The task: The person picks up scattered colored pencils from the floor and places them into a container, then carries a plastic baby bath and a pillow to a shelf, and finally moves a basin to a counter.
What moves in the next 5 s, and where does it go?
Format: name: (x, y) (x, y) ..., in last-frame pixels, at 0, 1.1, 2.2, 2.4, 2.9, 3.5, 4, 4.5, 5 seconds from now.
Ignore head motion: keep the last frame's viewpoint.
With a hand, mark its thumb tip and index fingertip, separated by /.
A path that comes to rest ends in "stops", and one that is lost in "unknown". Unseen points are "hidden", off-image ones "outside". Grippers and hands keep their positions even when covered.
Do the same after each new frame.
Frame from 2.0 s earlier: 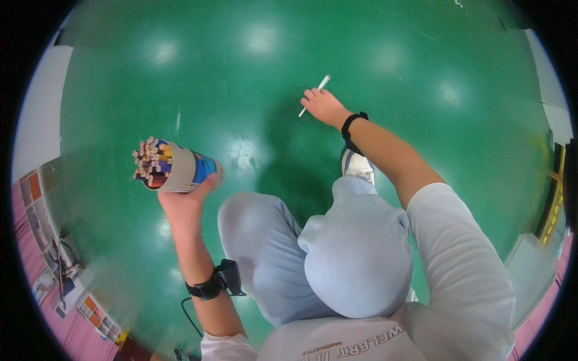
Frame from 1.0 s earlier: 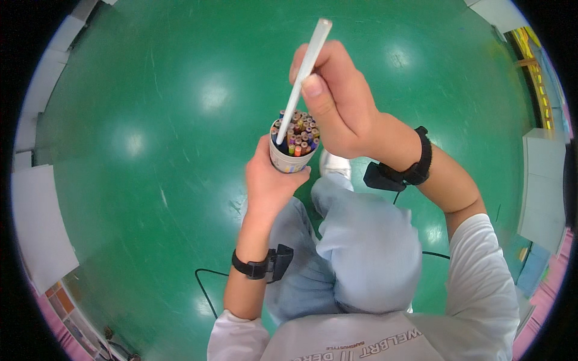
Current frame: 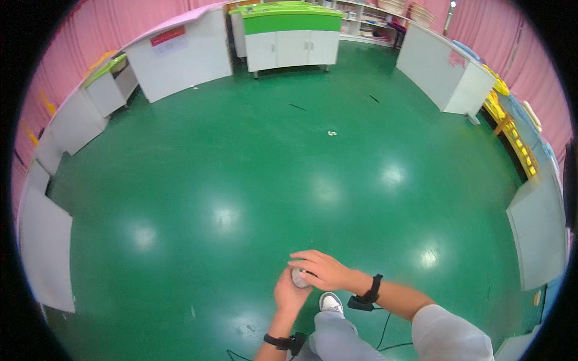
cylindrical tub of colored pencils: (300, 277) hidden hidden hidden hidden (538, 290) (511, 292) (495, 298) (514, 294)
green pencil: hidden hidden (491, 288) (491, 288) (491, 288) (491, 288) (491, 288) (491, 313) (541, 280)

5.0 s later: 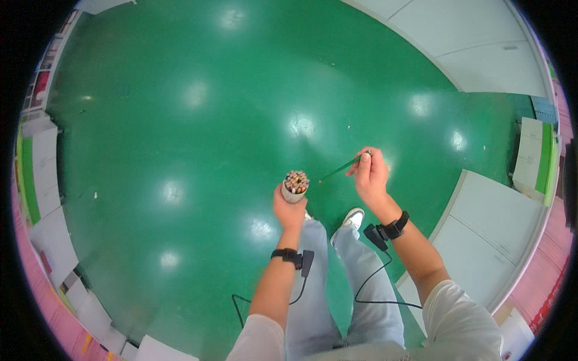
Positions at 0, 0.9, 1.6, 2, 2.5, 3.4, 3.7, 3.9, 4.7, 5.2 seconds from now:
cylindrical tub of colored pencils: (294, 187) (91, 188) (58, 185) (57, 178) (85, 124) (101, 121) (86, 117) (75, 122) (55, 174) (78, 213)
bright blue pencil: (129, 80) (129, 80) (129, 80) (129, 80) (129, 80) (108, 89) (67, 106) (60, 120) hidden hidden
left hand: (302, 195)/(283, 184) (99, 177)/(79, 168) (61, 184)/(57, 187) (59, 172)/(57, 176) (86, 122)/(82, 126) (103, 121)/(98, 122) (88, 118)/(83, 120) (77, 121)/(74, 126) (55, 170)/(56, 177) (75, 206)/(79, 215)
right hand: (359, 150)/(357, 150) (50, 209)/(32, 190) (100, 77)/(101, 74) (121, 63)/(127, 62) (145, 72)/(150, 72) (105, 76)/(107, 80) (64, 101)/(65, 99) (57, 119)/(57, 115) (42, 179)/(41, 178) (61, 205)/(63, 205)

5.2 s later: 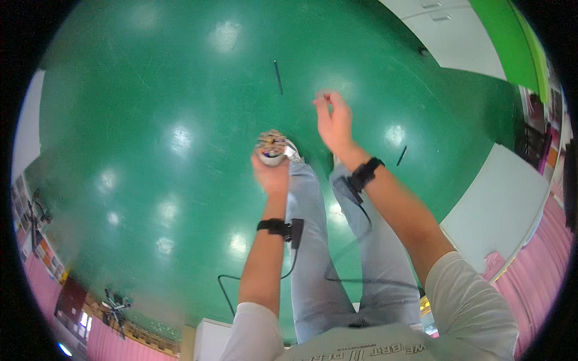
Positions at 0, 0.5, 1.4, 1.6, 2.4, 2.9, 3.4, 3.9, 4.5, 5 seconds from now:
cylindrical tub of colored pencils: (272, 148) (248, 152) (279, 112) (328, 111) (421, 200) (412, 198) (357, 180) (394, 168) (467, 227) (493, 278)
dark navy pencil: (278, 77) (289, 74) (358, 88) (430, 126) (452, 218) hidden hidden hidden hidden hidden
black pen: (402, 155) (402, 155) (402, 155) (402, 155) (402, 155) (402, 155) (400, 152) (436, 186) (499, 258) (506, 316)
left hand: (291, 156)/(267, 147) (262, 151)/(239, 149) (287, 121)/(266, 100) (327, 121)/(313, 90) (416, 204)/(425, 188) (408, 204)/(412, 188) (353, 181)/(360, 164) (390, 176)/(392, 159) (461, 231)/(474, 214) (481, 287)/(501, 269)
right hand: (320, 103)/(317, 96) (292, 92)/(296, 92) (397, 98)/(391, 102) (459, 139)/(459, 131) (457, 227)/(460, 219) (440, 206)/(441, 197) (399, 147)/(401, 151) (437, 184)/(433, 183) (495, 260)/(497, 255) (506, 321)/(507, 308)

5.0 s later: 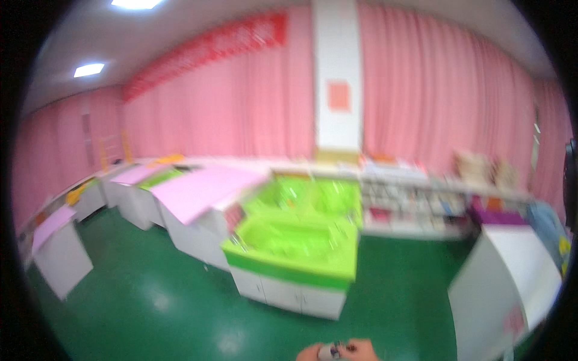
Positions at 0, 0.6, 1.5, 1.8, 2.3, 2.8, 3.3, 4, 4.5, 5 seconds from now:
cylindrical tub of colored pencils: (329, 352) (278, 360) hidden hidden hidden hidden hidden hidden hidden hidden
black pen: (347, 348) (282, 349) hidden hidden hidden hidden hidden hidden hidden hidden
left hand: (327, 359)/(322, 346) outside/(268, 358) unknown
right hand: (336, 349)/(343, 347) (275, 355)/(282, 352) unknown

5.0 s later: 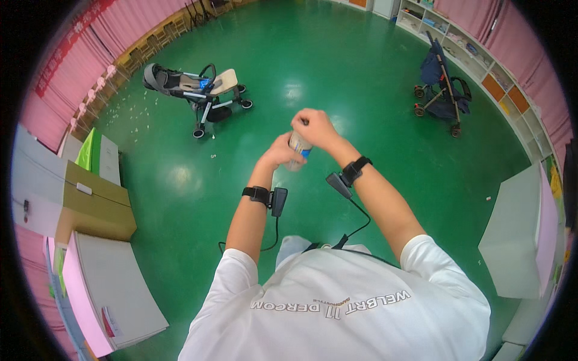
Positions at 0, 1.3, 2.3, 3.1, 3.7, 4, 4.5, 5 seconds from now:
cylindrical tub of colored pencils: (299, 150) (310, 29) (353, 16) outside outside outside outside outside
left hand: (305, 162)/(304, 142) (308, 36)/(307, 35) (283, 26)/(281, 28) (293, 12)/(293, 13) outside outside outside outside
right hand: (296, 124)/(296, 123) (307, 24)/(310, 22) (352, 14)/(358, 15) outside outside outside outside outside

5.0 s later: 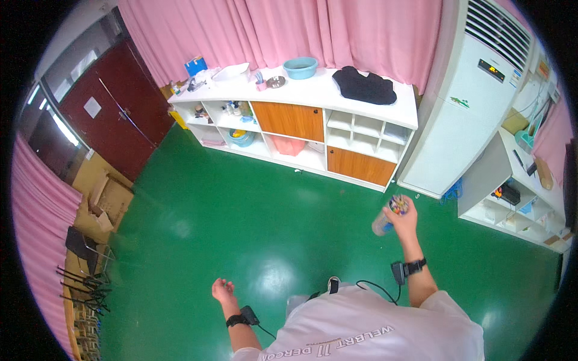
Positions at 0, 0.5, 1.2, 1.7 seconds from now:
cylindrical tub of colored pencils: (390, 215) (338, 126) (329, 83) (330, 82)
left hand: (222, 277)/(222, 277) (212, 240)/(214, 240) (230, 185)/(230, 187) (262, 248)/(264, 249)
right hand: (387, 214)/(402, 203) (331, 122)/(342, 115) (322, 80)/(330, 76) (325, 82)/(330, 75)

